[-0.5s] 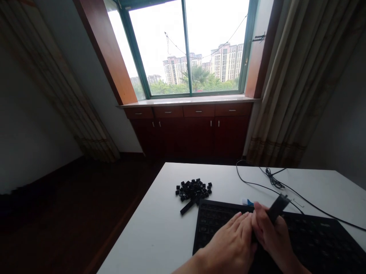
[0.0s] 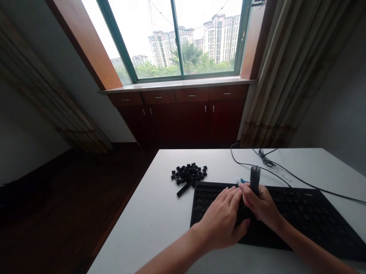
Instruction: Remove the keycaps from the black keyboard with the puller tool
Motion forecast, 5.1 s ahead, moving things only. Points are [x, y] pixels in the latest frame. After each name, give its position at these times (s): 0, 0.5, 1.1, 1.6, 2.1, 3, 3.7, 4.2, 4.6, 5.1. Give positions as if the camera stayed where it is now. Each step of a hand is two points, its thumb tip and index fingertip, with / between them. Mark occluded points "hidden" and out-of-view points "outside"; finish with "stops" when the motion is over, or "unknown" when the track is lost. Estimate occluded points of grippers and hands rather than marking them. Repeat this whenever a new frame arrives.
dark keycap puller tool: [254, 183] [252, 192] [256, 188] [254, 190] [250, 191] [260, 189] [270, 187] [267, 187] stops
black keycap: hidden hidden hidden hidden hidden hidden hidden [193, 177] [184, 171] hidden
left hand: [249, 224]/[247, 191] [249, 224]/[249, 195] [248, 221]/[245, 192] [247, 217]/[245, 193] [247, 219]/[254, 204] [245, 213]/[245, 188] [250, 218]/[249, 209] [203, 175]/[204, 171] [192, 169]/[191, 166] [201, 175]/[201, 173]
right hand: [240, 183]/[250, 205] [236, 196]/[249, 211] [241, 193]/[252, 208] [239, 195]/[250, 212] [235, 198]/[247, 219] [243, 182]/[249, 203] [255, 176]/[250, 185] [256, 173]/[248, 178] [250, 175]/[242, 182] [249, 176]/[243, 183]

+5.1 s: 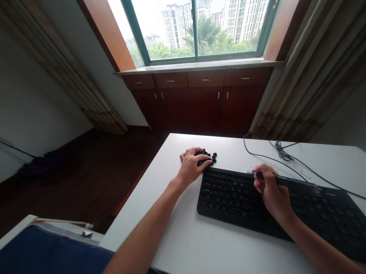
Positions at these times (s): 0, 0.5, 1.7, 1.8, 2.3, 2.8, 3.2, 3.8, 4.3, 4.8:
dark keycap puller tool: [280, 181] [274, 180] [260, 193] [258, 195] [238, 176] [236, 178] [238, 176] stops
left hand: [210, 161]/[210, 158] [228, 173]/[228, 167] [250, 202]/[251, 184] [254, 208]/[252, 187] [237, 176]/[236, 175] [238, 186]/[236, 176] [237, 182]/[237, 174] [237, 177]/[238, 166] [239, 182]/[238, 175] [239, 182]/[238, 176]
right hand: [263, 166]/[254, 173] [259, 169]/[255, 168] [239, 183]/[241, 175] [239, 186]/[242, 179] [239, 185]/[241, 178] [242, 186]/[241, 177] [242, 184]/[242, 177] [242, 183]/[240, 171] [244, 180]/[239, 176] [245, 181]/[239, 178]

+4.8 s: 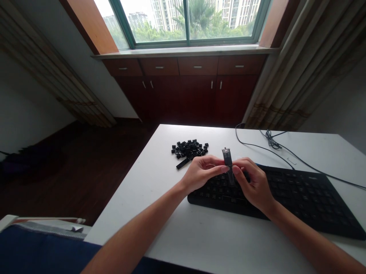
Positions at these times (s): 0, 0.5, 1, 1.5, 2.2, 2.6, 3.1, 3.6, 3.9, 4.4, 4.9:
dark keycap puller tool: [229, 167] [229, 164] [229, 163] [229, 163] [230, 163] [255, 154] [260, 156] [264, 156] [259, 157] [262, 157] [259, 157]
left hand: [228, 170]/[228, 165] [227, 171]/[228, 166] [228, 171]/[229, 164] [228, 171]/[230, 164] [229, 170]/[229, 157] [226, 166]/[224, 163] [232, 181]/[233, 176] [234, 186]/[236, 178] stops
right hand: [234, 169]/[228, 166] [234, 170]/[229, 166] [235, 170]/[230, 164] [235, 172]/[231, 164] [230, 177]/[229, 163] [251, 158]/[252, 150] [265, 151]/[261, 147] [254, 152]/[256, 161] [251, 155]/[251, 161] [255, 154]/[254, 161] [251, 154]/[250, 161]

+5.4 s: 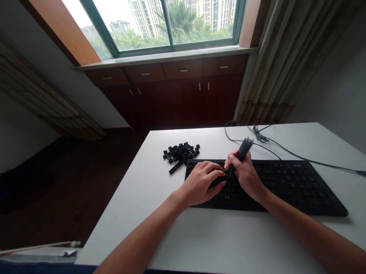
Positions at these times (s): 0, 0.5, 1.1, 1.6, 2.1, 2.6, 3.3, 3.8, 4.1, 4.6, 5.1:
dark keycap puller tool: [241, 154] [237, 155] [242, 161] [241, 168] [241, 170] [237, 163] [237, 165] [239, 163] [240, 163] [244, 162] [243, 159]
left hand: [225, 183]/[228, 177] [225, 184]/[227, 177] [224, 185]/[226, 178] [240, 186]/[238, 166] [235, 181]/[240, 167] [235, 185]/[245, 166] [234, 182]/[239, 174] [234, 182]/[244, 171] [235, 182]/[245, 168] [236, 177]/[245, 166] [237, 184]/[240, 168]
right hand: [231, 157]/[233, 157] [226, 167]/[229, 162] [227, 167]/[232, 176] [228, 170]/[231, 176] [226, 171]/[229, 179] [223, 172]/[230, 183] [224, 171]/[227, 179] [228, 169]/[223, 170] [228, 169]/[224, 170] [232, 165]/[234, 173] [232, 162]/[233, 170]

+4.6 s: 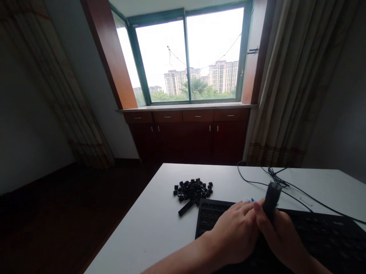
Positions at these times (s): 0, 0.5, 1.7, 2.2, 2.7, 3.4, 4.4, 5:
dark keycap puller tool: [269, 205] [267, 201] [265, 202] [266, 207] [263, 211] [259, 198] [276, 200] [277, 203]
left hand: [262, 227]/[271, 211] [267, 240]/[265, 215] [260, 232]/[267, 217] [270, 250]/[267, 218] [267, 242]/[265, 221] [259, 235]/[269, 244] [257, 225]/[258, 209] [200, 191]/[205, 191]
right hand: [255, 207]/[259, 221] [255, 204]/[258, 216] [253, 210]/[256, 223] [257, 214]/[262, 225] [258, 221]/[270, 232] [245, 209]/[258, 231] [257, 199]/[264, 225] [256, 202]/[264, 230]

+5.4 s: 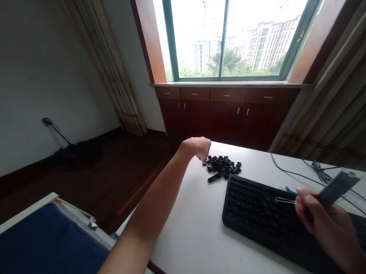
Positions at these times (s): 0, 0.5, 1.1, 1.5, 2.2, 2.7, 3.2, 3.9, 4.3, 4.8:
dark keycap puller tool: [328, 196] [326, 196] [327, 193] [310, 185] [307, 188] [302, 186] [300, 181] [298, 185] [310, 188] [296, 182]
left hand: [203, 165]/[206, 160] [215, 178]/[212, 172] [259, 186]/[258, 185] [284, 191]/[279, 196] [286, 190]/[282, 198] [286, 191]/[281, 198] [285, 191]/[280, 197] [283, 206]/[283, 198] [286, 208]/[281, 197] [289, 207]/[291, 216]
right hand: [297, 191]/[304, 220] [296, 190]/[303, 219] [294, 187]/[304, 212] [289, 184]/[302, 208] [287, 189]/[294, 206] [286, 190]/[295, 206] [284, 183]/[293, 199] [280, 188]/[293, 210] [280, 189]/[292, 210] [283, 188]/[290, 212]

